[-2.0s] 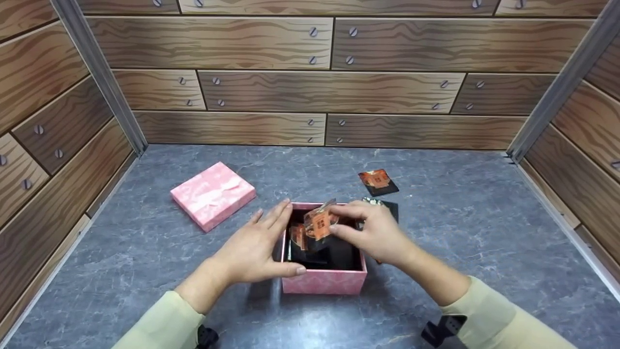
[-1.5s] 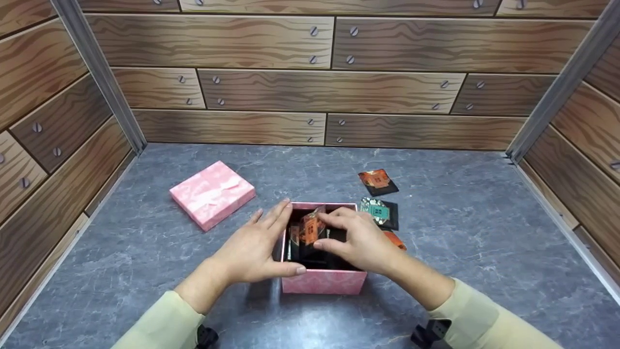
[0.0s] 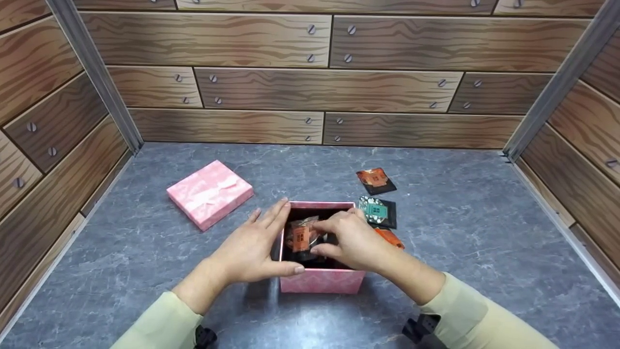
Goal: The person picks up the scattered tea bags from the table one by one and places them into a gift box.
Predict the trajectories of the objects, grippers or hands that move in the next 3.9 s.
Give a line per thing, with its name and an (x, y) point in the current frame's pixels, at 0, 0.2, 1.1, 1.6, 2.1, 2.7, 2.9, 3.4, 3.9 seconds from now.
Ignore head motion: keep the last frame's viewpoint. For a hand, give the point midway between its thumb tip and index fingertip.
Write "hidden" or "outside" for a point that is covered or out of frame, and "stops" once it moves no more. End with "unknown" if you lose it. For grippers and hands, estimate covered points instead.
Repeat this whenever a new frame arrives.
right hand: (320, 242) (326, 230) (404, 196) (394, 227) (389, 235) stops

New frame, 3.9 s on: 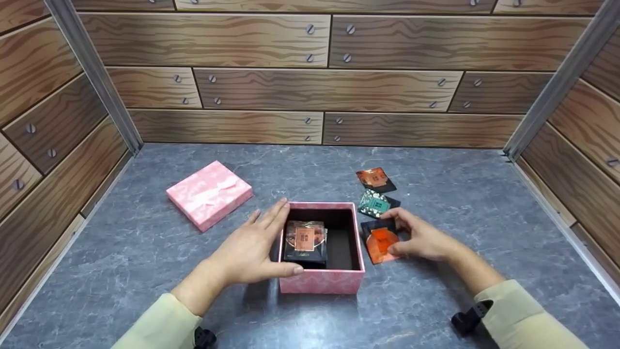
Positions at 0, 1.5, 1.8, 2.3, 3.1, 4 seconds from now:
bright orange and black tea bag: (382, 241) (380, 201) (361, 203) (327, 223) (310, 234) (303, 241)
right hand: (391, 238) (394, 204) (375, 207) (340, 223) (319, 237) (317, 243)

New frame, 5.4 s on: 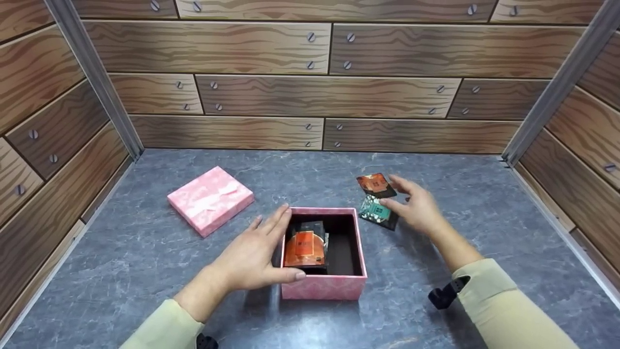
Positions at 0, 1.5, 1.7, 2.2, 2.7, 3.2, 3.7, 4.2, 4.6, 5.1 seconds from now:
green and black floral tea bag: (378, 212) (379, 210) (379, 210) (380, 210) (381, 211) (382, 216) (386, 215) (385, 205) (360, 202) (321, 227)
right hand: (392, 192) (390, 207) (390, 207) (390, 208) (391, 209) (396, 207) (401, 203) (398, 198) (378, 197) (338, 226)

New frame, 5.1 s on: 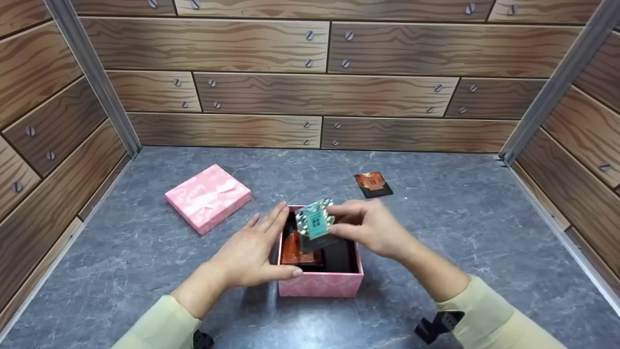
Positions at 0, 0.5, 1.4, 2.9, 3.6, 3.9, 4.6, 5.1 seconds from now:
green and black floral tea bag: (318, 225) (305, 234) stops
copper orange and black tea bag: (373, 184) (373, 184) (373, 184) (373, 184) (373, 183) (373, 184) (371, 200) (372, 202)
right hand: (335, 224) (321, 236) (317, 243) (394, 180) (382, 189) (382, 192) (383, 208) (383, 210)

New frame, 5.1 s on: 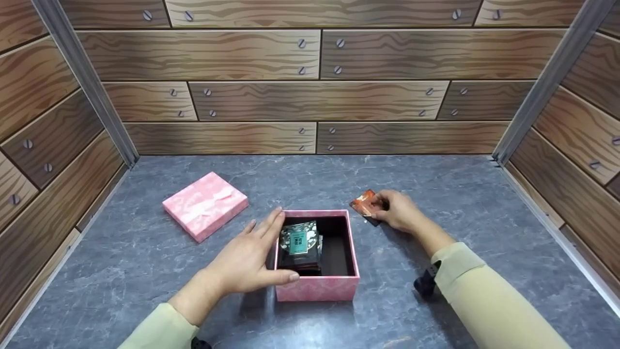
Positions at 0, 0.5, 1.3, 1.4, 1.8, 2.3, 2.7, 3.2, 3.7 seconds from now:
copper orange and black tea bag: (367, 206) (379, 213) (391, 201) (389, 197) (364, 195) (329, 219) (315, 227) (306, 233) hidden
right hand: (379, 213) (384, 213) (398, 199) (397, 195) (376, 196) (342, 219) (327, 228) (316, 234) unknown

